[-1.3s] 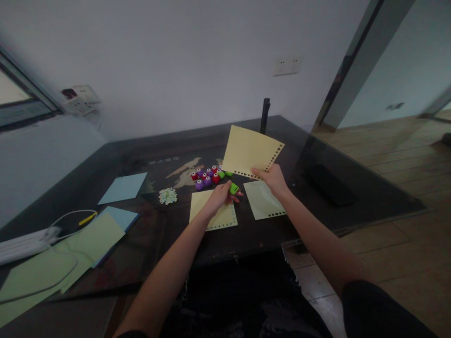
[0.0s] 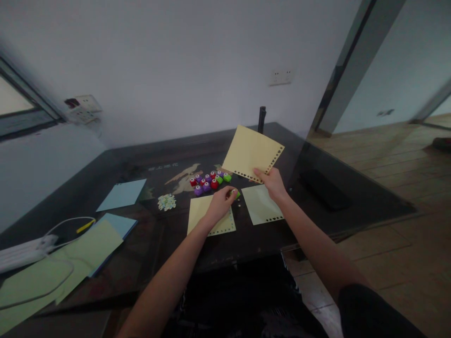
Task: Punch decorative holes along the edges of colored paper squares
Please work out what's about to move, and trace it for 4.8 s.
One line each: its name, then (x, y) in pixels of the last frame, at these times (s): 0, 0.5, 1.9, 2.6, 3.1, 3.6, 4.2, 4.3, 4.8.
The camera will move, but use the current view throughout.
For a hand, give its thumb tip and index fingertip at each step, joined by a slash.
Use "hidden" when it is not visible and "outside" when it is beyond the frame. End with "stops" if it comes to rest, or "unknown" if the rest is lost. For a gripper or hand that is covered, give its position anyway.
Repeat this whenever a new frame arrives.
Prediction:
yellow paper square with punched edges: (252, 154) (280, 143) (260, 174) (260, 185) (268, 201) stops
small green craft punch: (236, 194) (242, 183) hidden hidden (249, 174) stops
left hand: (237, 191)/(238, 192) (245, 184)/(245, 181) (231, 172)/(237, 176) (241, 190)/(238, 180) (248, 204)/(249, 200) stops
right hand: (253, 170)/(253, 168) (274, 164)/(273, 162) (267, 188)/(265, 183) (276, 181)/(276, 178) (282, 191)/(280, 184) (282, 194)/(279, 189) stops

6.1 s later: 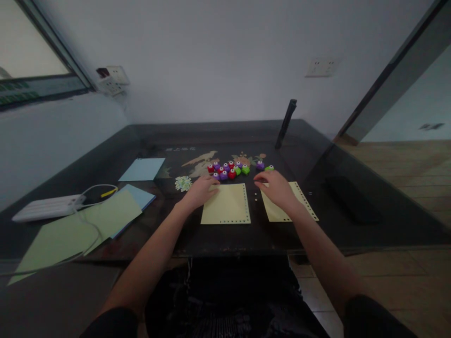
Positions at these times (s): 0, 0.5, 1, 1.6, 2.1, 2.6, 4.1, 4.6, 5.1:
yellow paper square with punched edges: (226, 203) (226, 203) (226, 203) (226, 202) (228, 193) (238, 179) (232, 166) (221, 156) (202, 151)
left hand: (217, 189)/(219, 185) (219, 195)/(219, 184) (219, 195)/(219, 185) (218, 193)/(217, 184) (219, 181)/(214, 170) (226, 191)/(227, 193) (227, 189)/(226, 195) (220, 179)/(221, 187) (210, 170)/(212, 178)
right hand: (258, 183)/(256, 181) (237, 194)/(237, 184) (239, 190)/(237, 183) (239, 189)/(238, 186) (243, 178)/(246, 179) (255, 165)/(258, 166) (249, 170)/(250, 169) (253, 163)/(251, 167) (256, 162)/(253, 167)

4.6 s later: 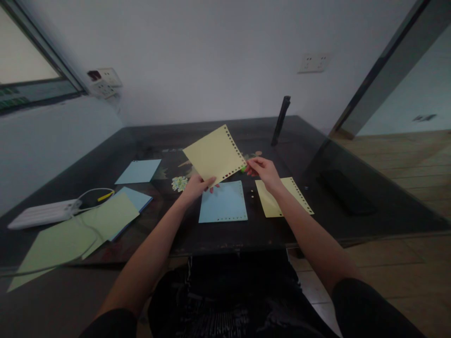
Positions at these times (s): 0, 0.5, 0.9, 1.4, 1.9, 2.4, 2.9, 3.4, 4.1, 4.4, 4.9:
yellow paper square with punched edges: (215, 155) (197, 151) (201, 151) (203, 151) (205, 152) (207, 153) (228, 146) (234, 152) (241, 153) (244, 155) (246, 156)
small green craft punch: (243, 169) (243, 169) (243, 169) (243, 169) (241, 167) (243, 166) (255, 175) (255, 178) (254, 181) stops
left hand: (216, 178)/(217, 186) (206, 169)/(209, 177) (209, 170)/(211, 179) (210, 171)/(212, 180) (211, 172)/(214, 182) (213, 173)/(215, 183) (238, 173)/(240, 179) (242, 180)/(242, 191) (247, 184)/(248, 187) (246, 185)/(246, 189) (246, 186)/(246, 191)
right hand: (248, 161)/(246, 164) (250, 160)/(248, 164) (246, 165)/(246, 169) (245, 170)/(245, 172) (243, 170)/(244, 165) (240, 168)/(241, 162) (250, 180)/(249, 170) (254, 181)/(254, 174) (252, 185)/(255, 178) stops

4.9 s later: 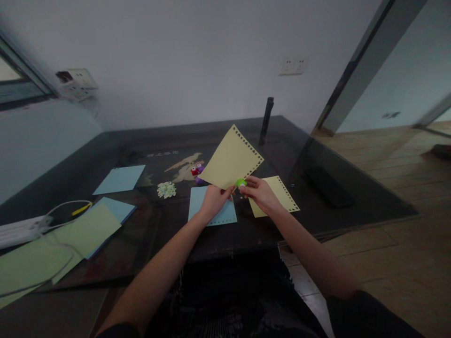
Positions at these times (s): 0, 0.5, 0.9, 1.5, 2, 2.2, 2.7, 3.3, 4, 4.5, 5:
left hand: (233, 187)/(234, 192) (233, 188)/(234, 195) (233, 188)/(233, 196) (233, 189)/(233, 197) (234, 189)/(234, 197) (234, 189)/(234, 197) (234, 189)/(233, 198) (235, 189)/(234, 198) (234, 186)/(234, 192) (242, 188)/(239, 179) (242, 187)/(239, 179)

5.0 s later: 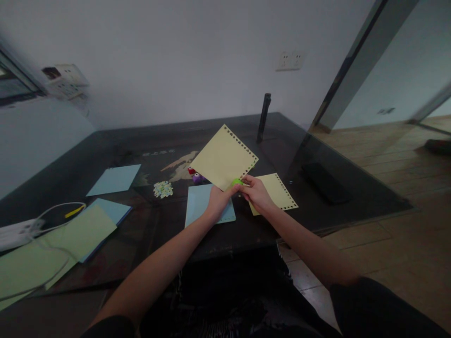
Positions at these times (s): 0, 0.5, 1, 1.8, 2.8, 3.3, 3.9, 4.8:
yellow paper square with punched edges: (224, 158) (225, 156) (226, 155) (215, 153) (217, 155) (218, 155) (213, 153) (214, 153)
small green craft punch: (237, 183) (239, 182) (237, 182) (239, 180) (238, 185) (239, 184) (241, 180) (246, 168)
left hand: (240, 185)/(236, 176) (231, 180)/(233, 179) (228, 179)/(229, 183) (221, 175)/(224, 177) (223, 176)/(226, 178) (224, 176)/(228, 176) (221, 174)/(224, 175) (221, 175)/(224, 178)
right hand: (234, 185)/(237, 183) (235, 185)/(239, 183) (234, 186)/(237, 182) (242, 174)/(237, 181) (239, 179)/(239, 186) (238, 181)/(239, 183) (238, 185)/(237, 177) (244, 170)/(246, 168)

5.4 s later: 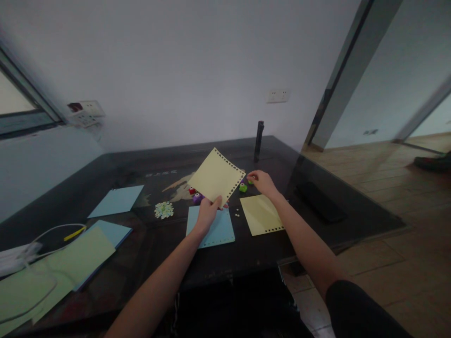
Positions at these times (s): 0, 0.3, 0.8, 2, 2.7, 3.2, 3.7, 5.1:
yellow paper square with punched edges: (217, 177) (225, 182) (230, 184) (236, 179) (264, 205) (264, 211) stops
left hand: (223, 197)/(225, 199) (226, 201)/(228, 201) (227, 203)/(229, 204) (221, 193)/(214, 182) (248, 213)/(247, 208) (249, 220)/(249, 214) stops
right hand: (248, 179)/(247, 178) (255, 171)/(252, 174) (245, 180)/(246, 180) (253, 181)/(256, 180) (281, 204)/(280, 197) (283, 210)/(281, 206) stops

